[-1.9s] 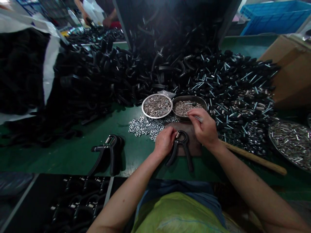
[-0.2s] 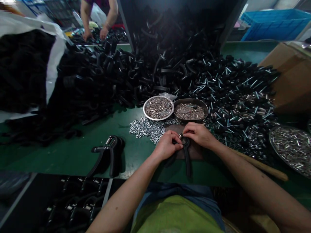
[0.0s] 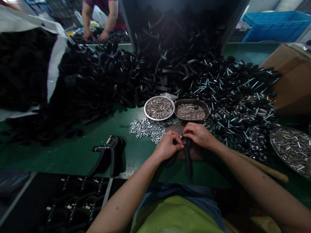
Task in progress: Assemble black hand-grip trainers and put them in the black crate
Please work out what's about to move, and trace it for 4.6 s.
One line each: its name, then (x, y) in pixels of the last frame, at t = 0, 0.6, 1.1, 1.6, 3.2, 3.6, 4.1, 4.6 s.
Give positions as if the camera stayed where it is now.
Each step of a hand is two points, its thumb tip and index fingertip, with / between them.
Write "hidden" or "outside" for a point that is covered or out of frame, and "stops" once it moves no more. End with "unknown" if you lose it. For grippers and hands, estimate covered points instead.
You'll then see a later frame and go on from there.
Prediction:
wooden-handled hammer: (244, 157) (241, 156) (238, 142) (223, 161) hidden (230, 148) (248, 161) (248, 161)
black hand-grip trainer: (181, 152) (182, 152) (182, 151) (182, 151) (102, 155) (100, 155) (98, 154) (98, 154)
black plastic grip handle: hidden hidden hidden hidden hidden (134, 89) (120, 91) (138, 147)
left hand: (183, 147)/(182, 146) (181, 150)/(183, 140) (175, 156)/(183, 145) (175, 156)/(183, 145) (97, 146)/(94, 147) (136, 95)/(140, 94) (128, 96)/(125, 94) (147, 142)/(146, 138)
right hand: (185, 134)/(184, 136) (213, 147)/(213, 140) (235, 148)/(228, 132) (210, 148)/(203, 134) unknown

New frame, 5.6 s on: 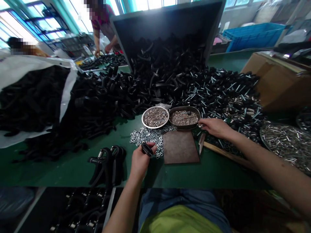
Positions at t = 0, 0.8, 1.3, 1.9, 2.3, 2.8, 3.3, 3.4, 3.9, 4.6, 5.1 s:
black plastic grip handle: (147, 150) (166, 161) (172, 167) (180, 164) (173, 173) (171, 167) (176, 167) (176, 165) (173, 168) (167, 163) (167, 161)
small steel spring: (200, 124) (179, 154) (182, 151) (183, 152) (181, 156) (173, 146) (177, 147) (176, 149) (181, 150) (166, 150) (163, 145)
adjusting screw with black knob: hidden hidden hidden hidden hidden hidden hidden hidden hidden (180, 147) (177, 153)
left hand: (156, 147)/(155, 145) (177, 159)/(178, 155) (183, 159)/(180, 160) (194, 169)/(189, 163) (184, 166)/(180, 168) (170, 148)/(180, 157) (175, 149)/(184, 159) (178, 151)/(182, 160) (179, 153)/(183, 163) (162, 146)/(166, 151) (166, 150)/(168, 152)
right hand: (203, 127)/(199, 126) (178, 150)/(179, 149) (181, 151)/(179, 147) (181, 153)/(179, 150) (195, 132)/(195, 134) (192, 134)/(191, 135) (182, 156)/(174, 143) (183, 157)/(175, 145) (190, 144)/(187, 141) (185, 148)/(180, 142) (176, 149)/(178, 157)

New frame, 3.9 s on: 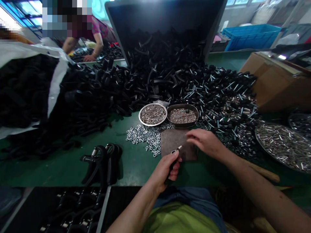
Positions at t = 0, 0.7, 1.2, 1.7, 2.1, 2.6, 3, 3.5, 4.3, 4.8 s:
black plastic grip handle: (171, 166) (165, 161) (165, 160) (164, 159) (163, 159) (163, 158) (163, 158) (165, 150) (173, 154) (172, 153)
small steel spring: (179, 148) (164, 149) (161, 144) (159, 143) (160, 143) (160, 142) (160, 142) (169, 135) (177, 142) (178, 142)
adjusting screw with black knob: hidden (179, 145) (175, 152) (172, 153) (172, 152) (171, 152) (173, 153) (171, 147) (176, 153) (176, 152)
left hand: (178, 152)/(181, 161) (161, 145)/(164, 150) (164, 149)/(167, 150) stops
right hand: (189, 142)/(185, 140) (185, 147)/(179, 141) (175, 147)/(176, 155) (176, 149)/(172, 145) (174, 150)/(170, 145) (175, 151)/(171, 148) (175, 151)/(171, 146) (171, 136)/(171, 140) (156, 110)/(156, 111) (177, 143)/(174, 142)

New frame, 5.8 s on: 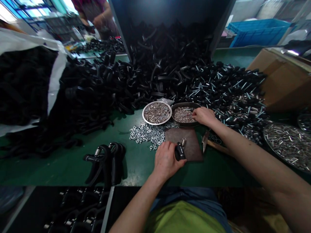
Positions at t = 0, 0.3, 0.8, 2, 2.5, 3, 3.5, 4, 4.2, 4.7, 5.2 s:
wooden-handled hammer: (224, 150) (224, 150) (224, 150) (243, 156) (226, 159) (237, 159) (228, 154) stops
black plastic grip handle: (178, 153) (180, 154) (173, 156) (179, 152) (179, 153) (179, 151) (189, 156) (192, 159) (193, 159) (188, 176) (187, 179)
black hooked grip handle: hidden hidden hidden hidden hidden hidden hidden (100, 133) (101, 111) (169, 157) (171, 162)
small steel spring: (184, 142) (184, 142) (175, 136) (185, 142) (185, 142) (185, 142) (190, 137) (190, 139) (190, 140) (186, 145) (184, 149)
adjusting screw with black knob: (181, 153) (183, 154) (170, 143) (182, 152) (183, 153) (182, 151) hidden hidden hidden (197, 159) (190, 157)
left hand: (184, 160)/(178, 146) (185, 159)/(181, 142) (166, 140)/(173, 142) (185, 160)/(179, 146) (186, 160)/(179, 146) (186, 159)/(177, 145) (187, 161)/(184, 147) (101, 129)/(99, 126) (108, 122)/(105, 117) (193, 168)/(179, 156) (190, 163)/(179, 146)
right hand: (193, 117)/(193, 117) (198, 113)/(195, 113) (182, 144)/(183, 145) (221, 149)/(225, 148) (207, 151)/(200, 146) (219, 150)/(218, 142) (188, 147)/(185, 144) (187, 147)/(189, 145) (189, 145)/(188, 144) (189, 153)/(185, 156) (193, 158)/(189, 156)

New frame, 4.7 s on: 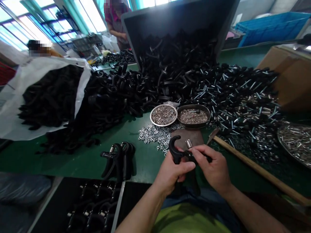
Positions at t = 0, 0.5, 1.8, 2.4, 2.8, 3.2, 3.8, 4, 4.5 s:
wooden-handled hammer: (255, 167) (255, 167) (255, 167) (255, 167) (255, 167) (255, 167) (244, 158) (250, 162) (232, 159)
black plastic grip handle: (192, 173) (191, 176) (192, 163) stops
black hooked grip handle: (174, 155) (176, 160) (177, 156) (177, 156) (177, 156) (178, 156) (179, 155) (180, 155) (180, 152)
adjusting screw with black knob: (200, 157) (194, 155) (195, 150) stops
left hand: (195, 164)/(183, 154) (193, 160)/(184, 146) (168, 126)/(167, 123) (158, 116)/(156, 117) (161, 115)/(158, 121) (176, 145)/(175, 145) (184, 147)/(184, 149) (185, 148)/(184, 149) (182, 157)/(187, 149)
right hand: (192, 151)/(189, 154) (196, 156)/(193, 155) (181, 128)/(183, 130) (160, 114)/(161, 114) (176, 122)/(176, 125) (187, 136)/(184, 134) (213, 146)/(217, 142) (227, 150)/(232, 149) (211, 143)/(204, 134)

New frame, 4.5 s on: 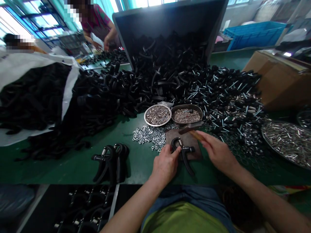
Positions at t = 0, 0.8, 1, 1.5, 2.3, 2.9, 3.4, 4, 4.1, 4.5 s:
wooden-handled hammer: (221, 154) (224, 148) (224, 148) (224, 148) (224, 148) (224, 148) (224, 148) (238, 154) (240, 156) (246, 157)
black plastic grip handle: (187, 162) (173, 157) (173, 155) (173, 157) (173, 157) (173, 157) (173, 159) (174, 155) stops
black hooked grip handle: (174, 151) (187, 153) (187, 154) stops
adjusting screw with black knob: (190, 150) (172, 145) (172, 145) (171, 145) (171, 145) (173, 145) (173, 145) hidden hidden hidden
left hand: (176, 156)/(181, 147) (189, 163)/(186, 152) (183, 143)/(184, 138) (186, 121)/(184, 118) (187, 118)/(186, 118) (176, 136)/(173, 135) (173, 145)/(171, 146) (183, 148)/(182, 147) (183, 148)/(182, 147) (182, 150)/(179, 143)
right hand: (203, 141)/(196, 133) (201, 119)/(201, 120) (194, 117)/(195, 116) (193, 116)/(194, 116) (192, 116)/(193, 117) (185, 134)/(184, 135) (182, 137)/(182, 137) (211, 145)/(210, 142) (218, 149)/(218, 145) (223, 148)/(221, 145)

